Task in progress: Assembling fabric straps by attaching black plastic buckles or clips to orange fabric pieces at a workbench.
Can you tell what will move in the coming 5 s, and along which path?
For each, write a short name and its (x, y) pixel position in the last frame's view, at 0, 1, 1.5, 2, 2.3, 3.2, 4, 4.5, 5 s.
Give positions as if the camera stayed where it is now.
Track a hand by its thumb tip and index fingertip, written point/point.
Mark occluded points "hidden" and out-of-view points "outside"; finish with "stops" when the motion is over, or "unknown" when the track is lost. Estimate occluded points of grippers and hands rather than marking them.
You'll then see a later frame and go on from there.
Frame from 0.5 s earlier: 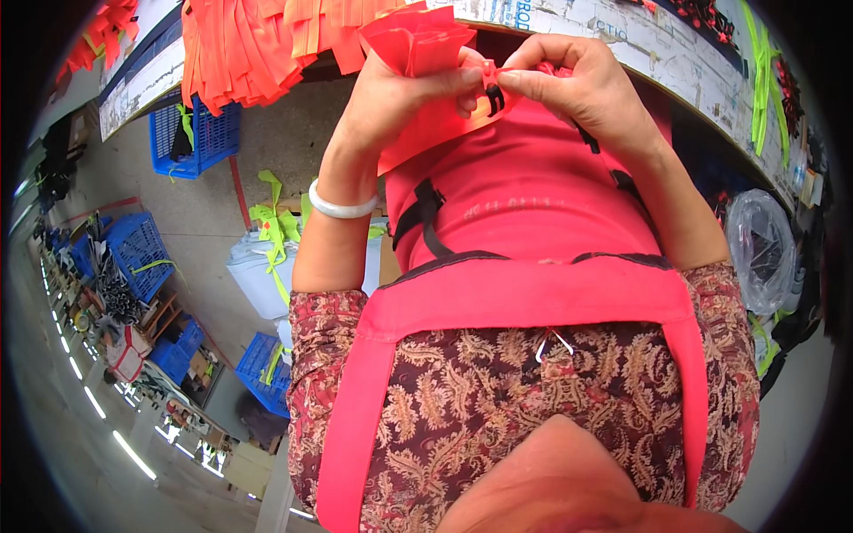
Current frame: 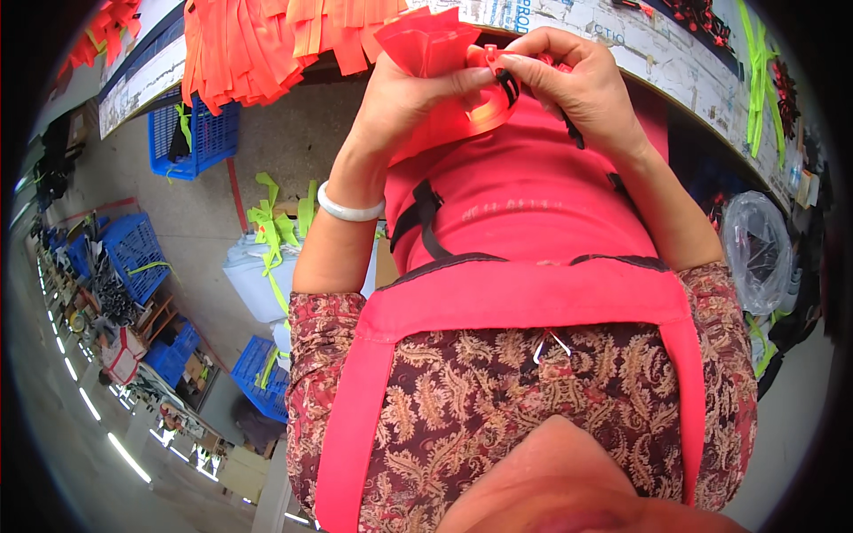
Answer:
bundle of orange fabric strips: (426, 60) (457, 67) (454, 63) (451, 72) (383, 59) (258, 131) (396, 42) (408, 47) (400, 53)
orange fabric strip: (482, 113) (482, 112) (473, 117) (507, 90) (445, 91) outside hidden hidden hidden
black and orange plastic clip: (505, 81) (500, 102) (492, 105) (527, 107) (453, 78) outside outside stops
handful of black plastic clips: (568, 120) (554, 78) (547, 78) (531, 55) (520, 40) hidden hidden hidden hidden
left hand: (487, 72)/(483, 60) (499, 75)/(498, 58) (493, 79)/(493, 55) (508, 70)/(508, 60) (439, 38)/(439, 36) (280, 94)/(280, 88) (450, 24)/(460, 23) (455, 42)/(454, 42) (373, 22)/(443, 35)
right hand: (511, 62)/(508, 64) (504, 79)/(507, 63) (501, 80)/(500, 70) (486, 112)/(478, 94) (474, 48)/(474, 44) unknown

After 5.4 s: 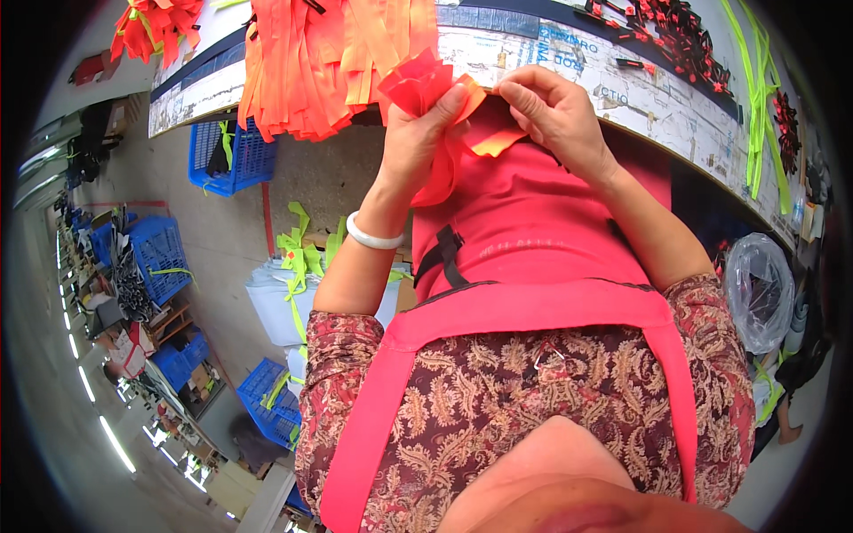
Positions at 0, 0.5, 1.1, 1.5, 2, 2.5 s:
bundle of orange fabric strips: (422, 104) (449, 128) (458, 122) (469, 126) stops
orange fabric strip: (493, 141) (477, 166) (478, 172) (483, 178) stops
left hand: (460, 89)/(464, 97) (491, 135)/(489, 131) (493, 124)/(498, 123) (503, 134)/(503, 131) (507, 137)/(510, 136) (508, 136)/(512, 129)
right hand: (507, 96)/(494, 94) (508, 133)/(504, 134) (538, 122)/(515, 129) (537, 138)/(517, 130) (539, 125)/(517, 130) (534, 130)/(524, 119)

